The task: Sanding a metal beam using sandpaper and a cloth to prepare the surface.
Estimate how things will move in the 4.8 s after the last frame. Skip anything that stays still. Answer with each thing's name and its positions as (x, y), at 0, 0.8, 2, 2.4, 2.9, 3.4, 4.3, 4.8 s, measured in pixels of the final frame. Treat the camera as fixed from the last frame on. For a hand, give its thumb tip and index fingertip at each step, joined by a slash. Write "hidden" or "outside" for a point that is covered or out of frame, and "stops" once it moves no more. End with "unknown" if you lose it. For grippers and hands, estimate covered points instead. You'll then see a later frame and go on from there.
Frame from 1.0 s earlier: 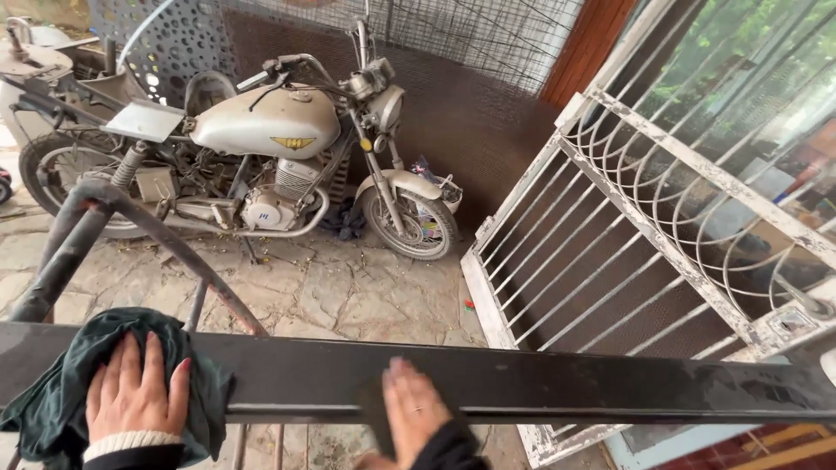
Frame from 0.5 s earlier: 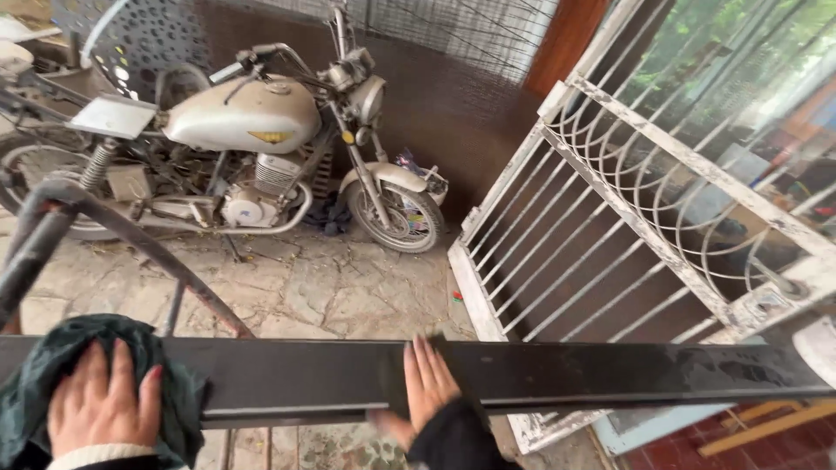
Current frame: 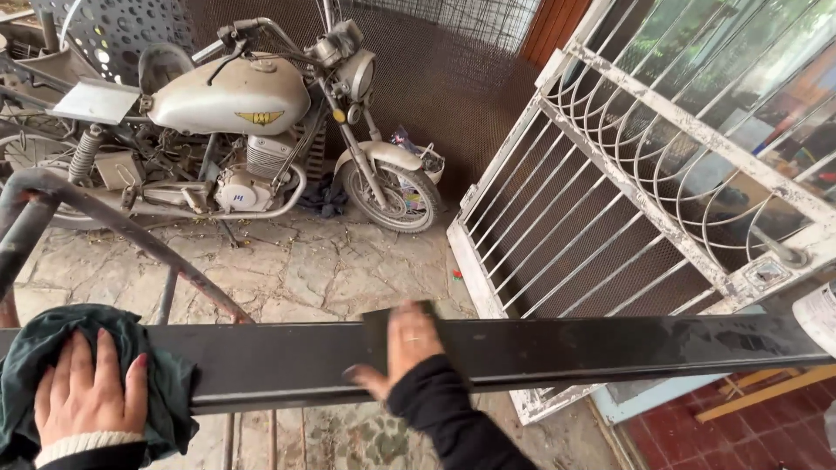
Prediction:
dark green cloth: (91, 376) (88, 373) (93, 380) (75, 391) (325, 372) (296, 370) (155, 374) (162, 383)
dark sandpaper sheet: (397, 338) (430, 339) (451, 337) (462, 344) (489, 337) (513, 339) (385, 361) (397, 364)
left hand: (144, 363)/(101, 333) (144, 363)/(103, 332) (123, 366)/(64, 330) (120, 362)/(71, 334) (403, 349)/(382, 314) (330, 347)/(303, 325) (200, 348)/(156, 316) (201, 346)/(158, 317)
right hand: (347, 375)/(399, 306) (379, 375)/(430, 310) (407, 368)/(450, 309) (424, 374)/(456, 313) (457, 359)/(485, 309) (486, 361)/(513, 313) (353, 407)/(379, 334) (364, 416)/(378, 337)

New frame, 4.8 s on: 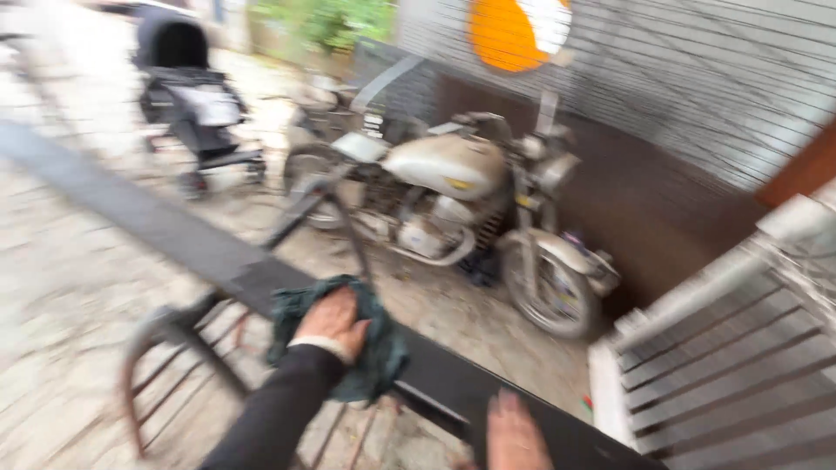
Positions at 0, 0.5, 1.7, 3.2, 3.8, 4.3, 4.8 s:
dark green cloth: (337, 337) (333, 339) (343, 335) (345, 333) (341, 331) (351, 341) (389, 368)
dark sandpaper sheet: (503, 431) (557, 412) (575, 408) (583, 468) (574, 447) outside (635, 465)
left hand: (370, 325)/(354, 291) (370, 319)/(351, 290) (377, 318)/(358, 289) (374, 329)/(357, 295) (360, 331)/(346, 295) (378, 352)/(361, 314) (430, 378)/(417, 344)
right hand: (454, 462)/(496, 394) (481, 418)/(527, 374) (534, 415)/(584, 387) outside/(589, 438) (519, 457)/(565, 412) outside/(592, 455) outside/(632, 430)

